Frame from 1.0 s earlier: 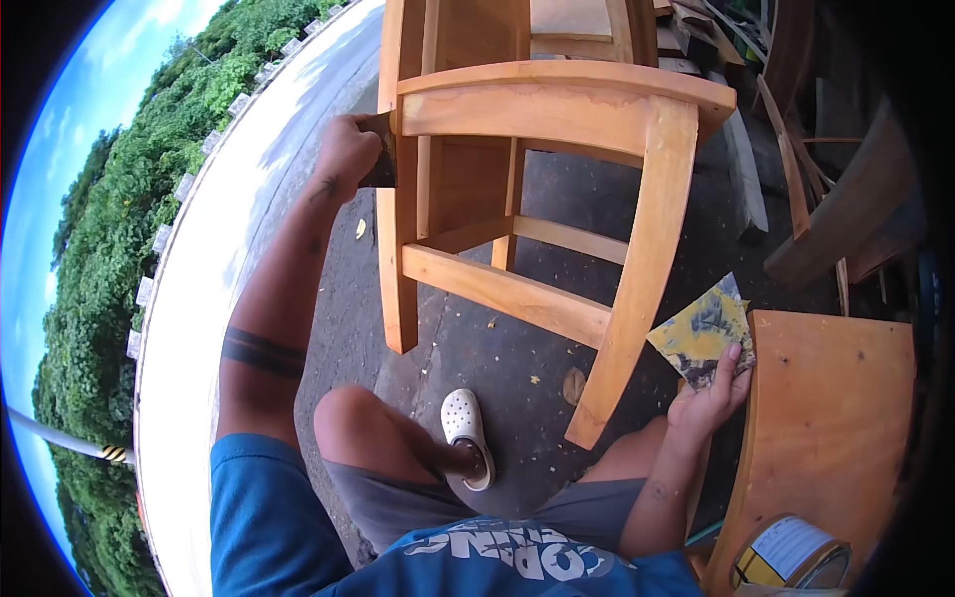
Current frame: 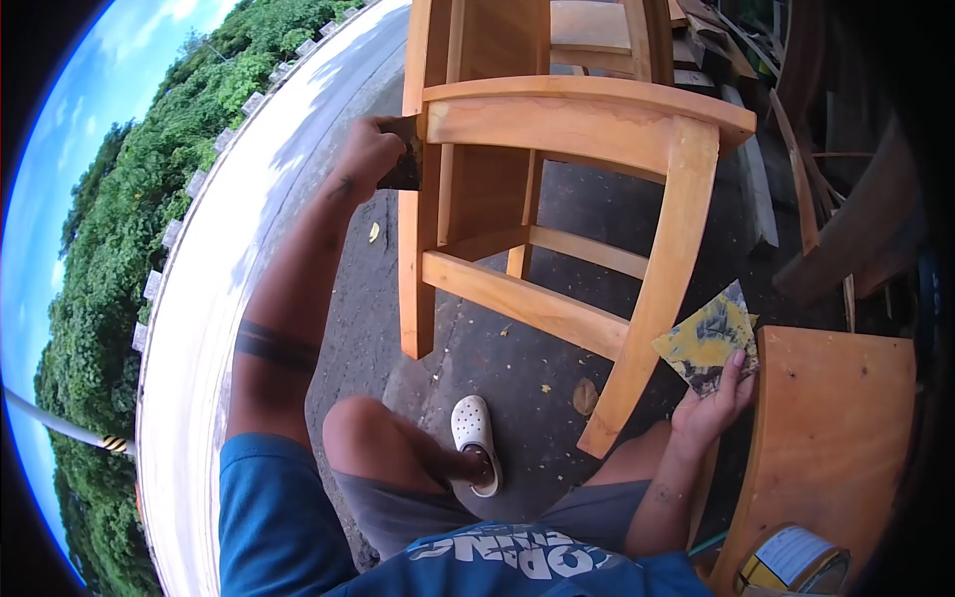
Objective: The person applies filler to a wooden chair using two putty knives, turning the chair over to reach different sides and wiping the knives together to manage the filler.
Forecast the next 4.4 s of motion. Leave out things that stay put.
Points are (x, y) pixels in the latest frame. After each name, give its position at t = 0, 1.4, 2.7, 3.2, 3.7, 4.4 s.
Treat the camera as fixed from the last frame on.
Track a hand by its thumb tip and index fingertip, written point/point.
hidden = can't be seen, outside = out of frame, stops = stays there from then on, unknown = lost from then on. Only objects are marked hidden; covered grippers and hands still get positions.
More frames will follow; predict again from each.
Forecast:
dark metal putty knife: (400, 154) (420, 139) (425, 138) (507, 234) (506, 358) (393, 289)
wide yellow-smeared putty knife: (710, 339) (708, 339) (708, 340) (649, 314) (584, 367) (586, 372)
left hand: (400, 145)/(409, 129) (417, 130)/(425, 119) (424, 128)/(425, 130) (494, 246)/(507, 189) (482, 404)/(528, 366) (364, 311)/(408, 272)
right hand: (740, 356)/(742, 333) (738, 355)/(739, 331) (737, 356)/(739, 335) (691, 322)/(682, 296) (641, 357)/(627, 338) (629, 377)/(618, 363)

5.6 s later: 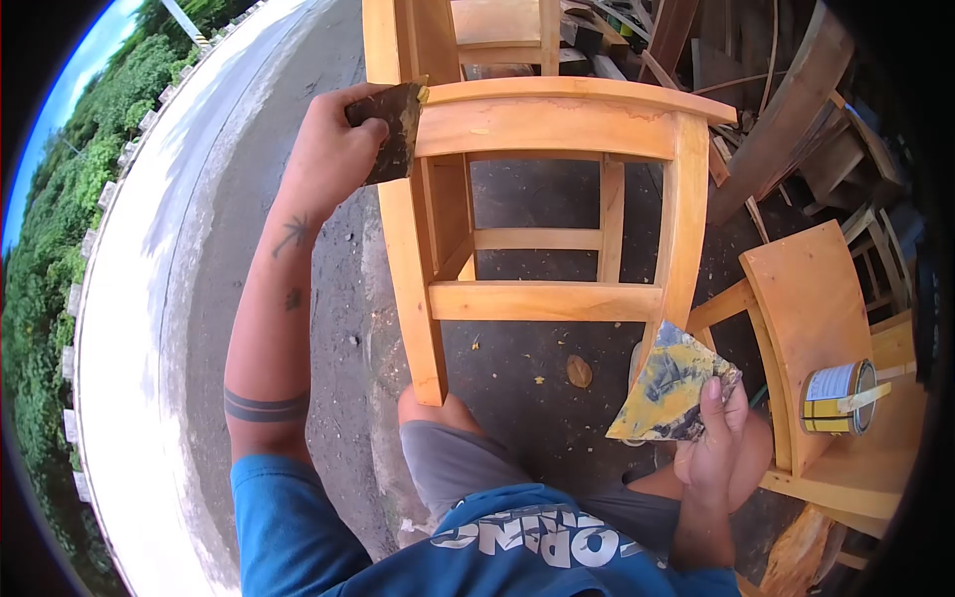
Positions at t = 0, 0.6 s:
dark metal putty knife: (386, 131) (464, 127)
wide yellow-smeared putty knife: (671, 388) (639, 345)
left hand: (383, 123)/(395, 100) (458, 142)/(456, 132)
right hand: (717, 378)/(704, 357) (675, 329)/(659, 318)

